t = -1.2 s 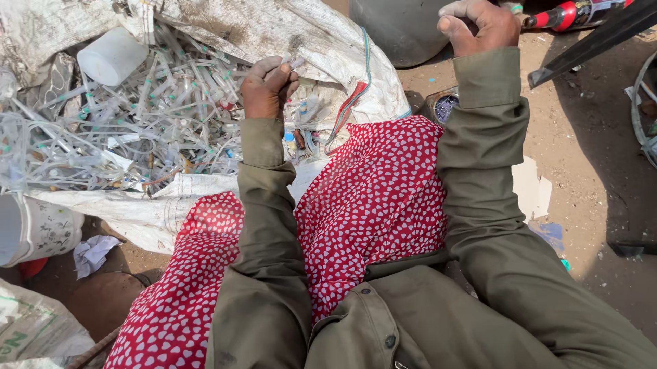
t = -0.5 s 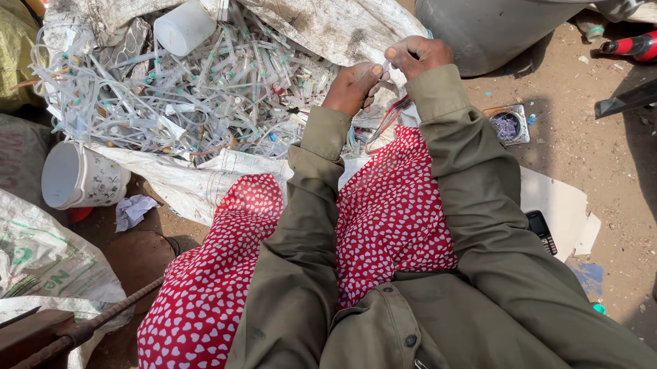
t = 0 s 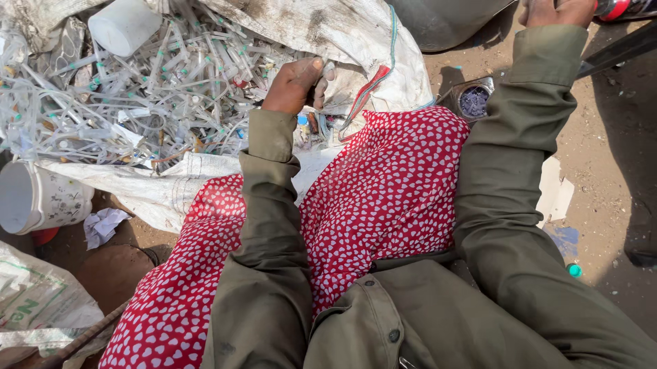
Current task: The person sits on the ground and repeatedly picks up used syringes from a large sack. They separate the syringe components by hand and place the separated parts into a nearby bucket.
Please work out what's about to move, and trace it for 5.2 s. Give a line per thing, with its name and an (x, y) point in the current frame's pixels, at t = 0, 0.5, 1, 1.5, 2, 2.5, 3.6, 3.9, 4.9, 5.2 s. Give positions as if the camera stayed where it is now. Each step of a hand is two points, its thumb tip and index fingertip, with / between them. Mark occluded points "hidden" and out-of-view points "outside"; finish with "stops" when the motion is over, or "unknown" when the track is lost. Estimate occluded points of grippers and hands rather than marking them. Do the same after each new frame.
clear plastic syringe: (326, 74) (285, 57) (274, 58) (269, 60) hidden hidden hidden hidden hidden hidden
clear plastic syringe with purple tip: hidden hidden hidden hidden hidden hidden (314, 81) (313, 75) (348, 62) (368, 77)
left hand: (318, 57)/(326, 77) (277, 45)/(294, 56) (260, 42)/(277, 42) (259, 44)/(274, 47) (260, 54)/(258, 66) (306, 114)/(298, 124) (312, 79)/(316, 89) (309, 74)/(318, 86) (362, 61)/(371, 66) (387, 81)/(390, 90)
right hand: (497, 7)/(492, 14) (487, 83)/(492, 79) (493, 94)/(493, 91) (495, 90)/(495, 89) (488, 46)/(487, 38) (331, 76)/(331, 69) (322, 67)/(319, 63) (322, 52)/(320, 50) (445, 9)/outside (393, 93)/(393, 83)

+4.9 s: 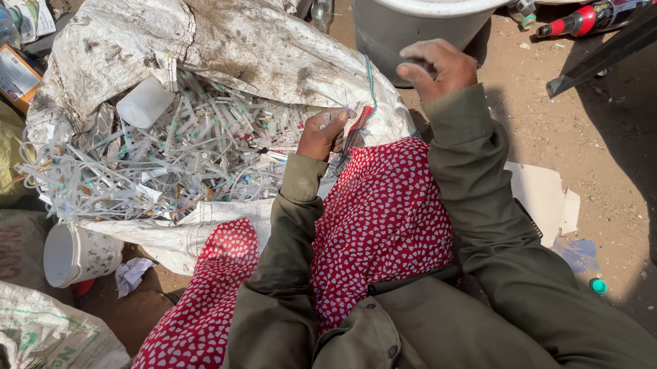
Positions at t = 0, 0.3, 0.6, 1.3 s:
clear plastic syringe with purple tip: (333, 117) (350, 128) (339, 122) hidden
left hand: (344, 115)/(354, 118) (367, 130)/(372, 137) (352, 121)/(356, 130) outside
right hand: (401, 68)/(407, 53) (375, 139)/(375, 130) (465, 125)/(474, 116) (441, 231)/(446, 215)

